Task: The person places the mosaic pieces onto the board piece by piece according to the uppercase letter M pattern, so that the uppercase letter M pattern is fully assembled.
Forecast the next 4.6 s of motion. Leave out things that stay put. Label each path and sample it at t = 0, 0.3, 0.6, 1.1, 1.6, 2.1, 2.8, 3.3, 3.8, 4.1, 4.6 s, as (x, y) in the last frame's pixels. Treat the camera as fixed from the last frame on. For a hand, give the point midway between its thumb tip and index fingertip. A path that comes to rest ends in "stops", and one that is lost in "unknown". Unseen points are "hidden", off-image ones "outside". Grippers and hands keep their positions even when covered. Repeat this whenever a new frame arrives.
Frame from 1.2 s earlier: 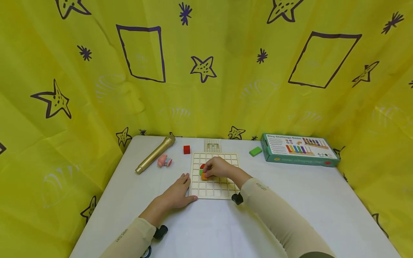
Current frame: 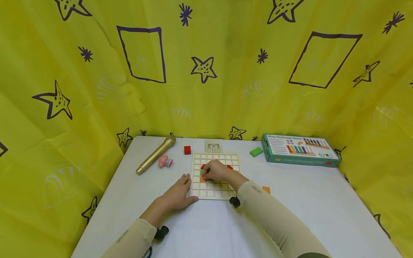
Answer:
right hand: (206, 179) (206, 179) (206, 179) (210, 177) (224, 172) (241, 174) (257, 180) (265, 186) (268, 191) stops

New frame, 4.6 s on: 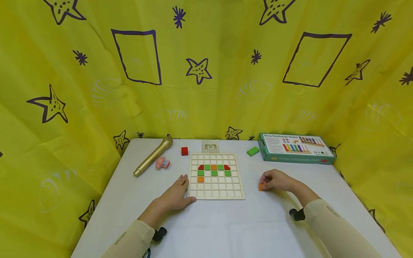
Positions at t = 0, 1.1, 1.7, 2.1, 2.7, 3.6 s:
orange square mosaic tile: (262, 187) (247, 177) (239, 176) (235, 176) (231, 177) hidden
right hand: (265, 187) (250, 175) (242, 174) (238, 174) (234, 176) unknown

